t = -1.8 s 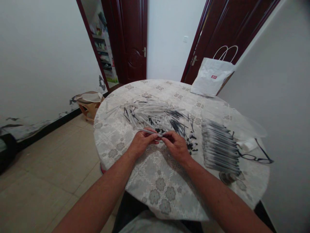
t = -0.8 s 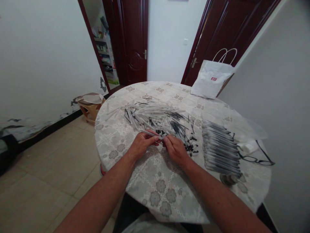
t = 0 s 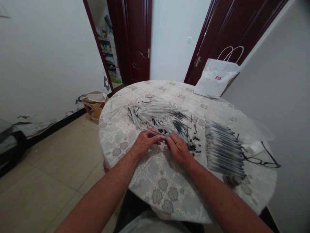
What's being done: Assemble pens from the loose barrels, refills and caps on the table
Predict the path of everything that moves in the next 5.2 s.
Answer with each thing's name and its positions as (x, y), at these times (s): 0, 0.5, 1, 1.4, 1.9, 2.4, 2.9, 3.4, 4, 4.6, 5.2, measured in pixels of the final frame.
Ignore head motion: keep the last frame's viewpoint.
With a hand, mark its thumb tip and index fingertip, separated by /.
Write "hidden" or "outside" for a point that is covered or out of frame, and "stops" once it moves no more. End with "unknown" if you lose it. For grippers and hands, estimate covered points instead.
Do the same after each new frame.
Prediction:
translucent grey pen: (155, 134) (156, 134) (175, 123) (174, 125) (171, 128) (164, 132) (164, 133) (165, 132) (165, 132) (163, 132) (158, 134)
left hand: (162, 137)/(162, 136) (163, 137)/(162, 137) (163, 145)/(165, 143) (162, 145)/(163, 146) (152, 128)/(153, 126) (149, 127)/(147, 125) (151, 128)/(149, 124) (151, 129)/(150, 123) (148, 126)/(146, 125) (150, 127)/(149, 127) (151, 127)/(151, 125)
right hand: (168, 138)/(166, 144) (168, 139)/(166, 144) (182, 131)/(180, 128) (181, 132)/(178, 129) (178, 134)/(176, 133) (174, 138)/(172, 136) (174, 138)/(172, 136) (176, 136)/(174, 135) (175, 137)/(173, 135) (173, 138)/(171, 135) (168, 139)/(165, 141)

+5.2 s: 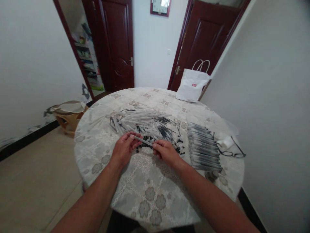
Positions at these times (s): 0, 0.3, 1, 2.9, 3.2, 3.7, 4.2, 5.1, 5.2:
translucent grey pen: (144, 142) (146, 143) (199, 125) hidden hidden hidden hidden hidden hidden
translucent grey pen barrel: hidden hidden hidden hidden hidden (124, 144) (129, 158) (149, 139) (148, 139)
left hand: (136, 136)/(136, 134) (141, 138)/(139, 134) (136, 135)/(135, 135) (132, 143)/(131, 141) (132, 143)/(130, 141) (125, 152)/(124, 149) (123, 166)/(125, 163) (153, 144)/(152, 143) (153, 144)/(151, 144)
right hand: (154, 146)/(151, 148) (149, 150)/(147, 148) (202, 126)/(200, 126) unknown

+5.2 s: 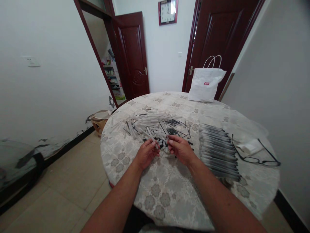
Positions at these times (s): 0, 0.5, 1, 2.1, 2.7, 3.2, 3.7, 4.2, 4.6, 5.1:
translucent grey pen barrel: (153, 139) (151, 140) (146, 136) (146, 138) (154, 143) (140, 137) (141, 138) (152, 142) stops
thin pen refill: (164, 131) (169, 132) (159, 150) (161, 147) (159, 147) hidden hidden hidden hidden hidden
small black pen tip: hidden hidden hidden hidden hidden hidden (172, 151) (164, 143) (162, 143) (161, 144)
left hand: (156, 143)/(156, 144) (155, 142)/(154, 142) (146, 136)/(146, 136) (151, 140)/(151, 140) (157, 147)/(156, 144) (140, 136)/(142, 137) (144, 137)/(144, 138) (156, 143)/(156, 142) stops
right hand: (169, 142)/(168, 138) (166, 144)/(167, 145) (169, 153)/(170, 155) (168, 150)/(167, 151) (162, 147)/(162, 147) (174, 149)/(171, 149) (173, 152)/(173, 152) (165, 145)/(166, 143) (164, 146)/(164, 144) (164, 146)/(163, 145)

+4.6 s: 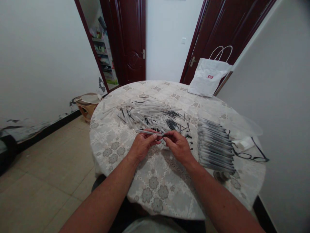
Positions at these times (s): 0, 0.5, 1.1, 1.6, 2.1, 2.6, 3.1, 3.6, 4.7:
translucent grey pen barrel: (150, 133) (151, 134) (151, 134) (152, 135) (152, 133) (152, 134) (152, 134) (162, 131) (155, 137)
left hand: (158, 136)/(158, 134) (159, 137)/(158, 135) (159, 137)/(158, 136) (159, 137)/(158, 136) (159, 137)/(158, 136) (160, 137)/(159, 136) (159, 137)/(158, 136) (162, 143)/(160, 142) (138, 128)/(137, 127)
right hand: (165, 138)/(165, 136) (165, 139)/(164, 137) (164, 139)/(164, 140) (166, 139)/(165, 145) (166, 138)/(165, 141) (165, 139)/(165, 141) (165, 140)/(165, 144) (169, 138)/(166, 138) (165, 144)/(163, 143)

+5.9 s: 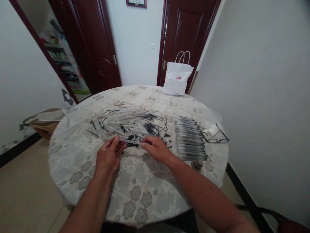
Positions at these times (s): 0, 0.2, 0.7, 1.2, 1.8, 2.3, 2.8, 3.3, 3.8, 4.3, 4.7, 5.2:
translucent grey pen barrel: (131, 142) (131, 142) (153, 136) (186, 123) (180, 122) hidden hidden hidden hidden hidden hidden hidden
translucent grey pen barrel: hidden hidden hidden hidden hidden hidden hidden (119, 132) (115, 136) (104, 136) (112, 138) (122, 146)
thin pen refill: hidden hidden hidden hidden hidden hidden hidden (152, 131) (141, 137) (135, 141) (135, 142) (131, 149)
left hand: (120, 138)/(119, 138) (120, 138)/(119, 138) (130, 137)/(129, 136) (113, 140)/(114, 138) (115, 142)/(116, 139) (113, 142)/(112, 138) (112, 143)/(114, 141) (121, 139)/(125, 135) (119, 135)/(118, 134) (110, 137)/(106, 135) (115, 138)/(113, 137) (124, 147)/(124, 145)
right hand: (141, 145)/(141, 147) (141, 145)/(142, 149) (160, 137)/(159, 137) (190, 126)/(189, 126) (182, 125)/(181, 124) (159, 141)/(160, 140) (159, 137)/(162, 140) (152, 136)/(153, 136) (147, 141)/(146, 141) (145, 144)/(144, 145) (144, 144)/(144, 144) (134, 151)/(133, 149)

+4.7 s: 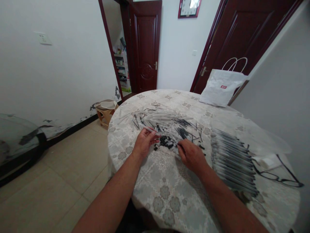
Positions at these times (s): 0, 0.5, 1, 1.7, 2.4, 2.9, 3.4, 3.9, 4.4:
translucent grey pen barrel: (153, 131) (161, 141) (145, 129) (150, 132) (156, 135) stops
thin pen refill: (170, 141) (168, 147) hidden hidden hidden hidden hidden hidden hidden
small black pen tip: hidden hidden (156, 147) (166, 141) stops
left hand: (156, 132)/(153, 131) (163, 143)/(162, 140) (147, 128)/(146, 129) (153, 132)/(151, 131) (161, 137)/(159, 136) (162, 138)/(159, 136) stops
right hand: (179, 146)/(178, 146) (170, 149)/(168, 147) (160, 153)/(156, 148) (166, 142)/(167, 141) (167, 141)/(166, 140) (168, 141)/(166, 139) (169, 140)/(166, 143) (169, 141)/(166, 145) (169, 141)/(166, 146)

